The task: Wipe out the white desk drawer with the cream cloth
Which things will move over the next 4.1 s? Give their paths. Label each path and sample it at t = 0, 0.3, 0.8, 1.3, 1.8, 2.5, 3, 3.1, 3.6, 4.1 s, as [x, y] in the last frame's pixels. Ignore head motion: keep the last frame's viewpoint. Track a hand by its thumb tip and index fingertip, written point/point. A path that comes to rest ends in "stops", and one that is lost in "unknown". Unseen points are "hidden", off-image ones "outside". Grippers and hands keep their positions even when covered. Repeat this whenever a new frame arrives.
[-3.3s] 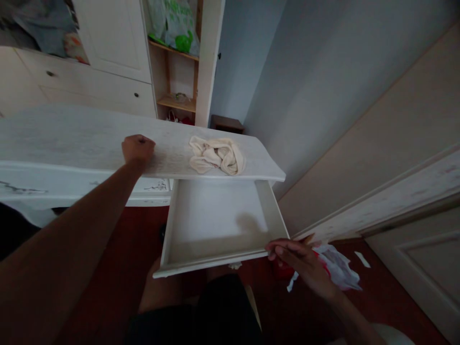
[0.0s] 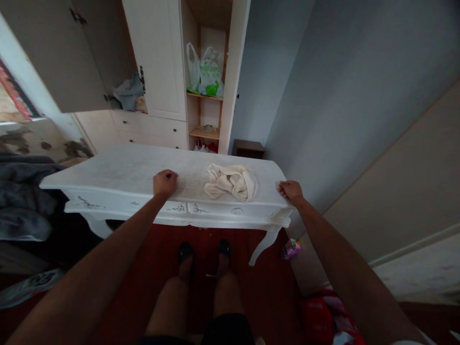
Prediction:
cream cloth: [231, 182] [231, 182] [234, 184] [217, 210] [209, 219] [240, 229] [250, 231] [228, 231] [201, 230] [215, 171]
left hand: [175, 176]/[178, 177] [178, 174]/[179, 176] [249, 181]/[227, 165] [212, 208]/[199, 195] [201, 215]/[191, 209] [259, 228]/[263, 215] [255, 230]/[264, 223] [228, 231]/[232, 220] [197, 219]/[191, 209] [215, 165]/[207, 148]

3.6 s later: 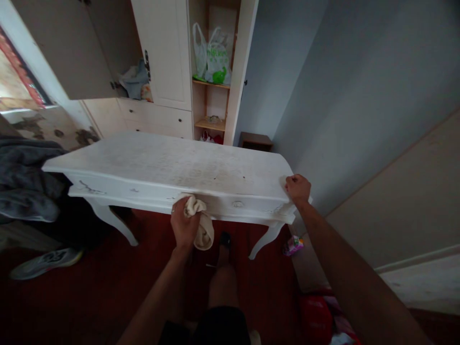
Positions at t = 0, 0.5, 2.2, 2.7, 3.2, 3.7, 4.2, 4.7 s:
cream cloth: [199, 220] [216, 160] [223, 171] stops
left hand: [195, 209]/[189, 199] [215, 153]/[208, 135] unknown

